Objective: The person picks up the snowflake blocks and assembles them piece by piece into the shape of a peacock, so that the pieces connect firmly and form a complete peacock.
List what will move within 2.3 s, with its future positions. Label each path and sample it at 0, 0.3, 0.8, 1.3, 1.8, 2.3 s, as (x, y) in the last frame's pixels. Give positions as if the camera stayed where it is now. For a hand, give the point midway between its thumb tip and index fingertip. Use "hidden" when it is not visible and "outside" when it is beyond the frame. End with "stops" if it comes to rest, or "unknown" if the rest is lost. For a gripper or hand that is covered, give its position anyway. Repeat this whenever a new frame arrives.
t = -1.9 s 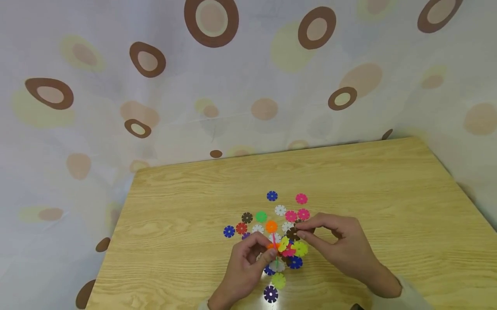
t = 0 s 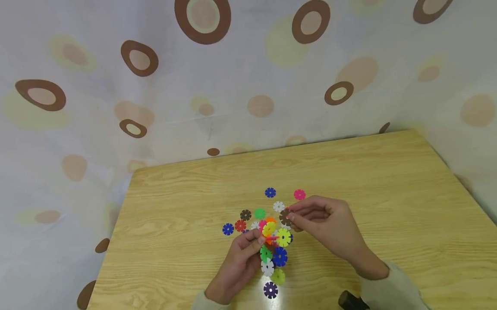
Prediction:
yellow snowflake block: (283, 238) (283, 238) (286, 242) (289, 246) stops
right hand: (295, 212) (291, 213) (290, 216) stops

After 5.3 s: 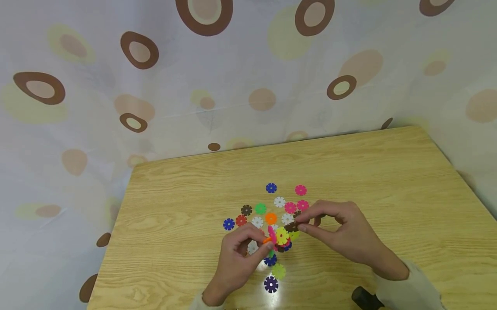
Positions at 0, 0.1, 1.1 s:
brown snowflake block: (292, 226) (292, 227) (283, 218)
right hand: (303, 223) (303, 223) (291, 213)

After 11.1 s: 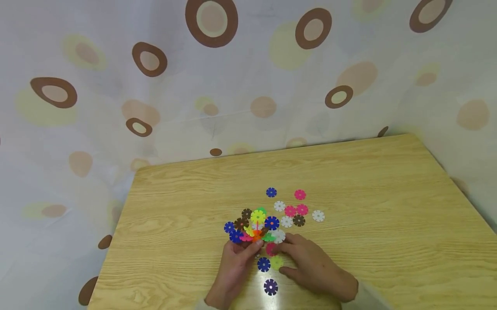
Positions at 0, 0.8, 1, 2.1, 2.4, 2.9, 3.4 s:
yellow snowflake block: (258, 218) (248, 222) (247, 222) (247, 226) (244, 227) (244, 228) (247, 232)
brown snowflake block: (241, 224) (231, 229) (232, 231) (232, 237) (230, 237) (232, 240) (234, 244)
blue snowflake block: (235, 236) (231, 242) (229, 243) (231, 245) (229, 245) (230, 248) (232, 250)
yellow-green snowflake block: (277, 263) (283, 258) (283, 258) (286, 233) (285, 234) (283, 235) (284, 238)
right hand: (280, 258) (284, 259) (284, 258) (294, 225) (294, 226) (291, 228) (291, 229)

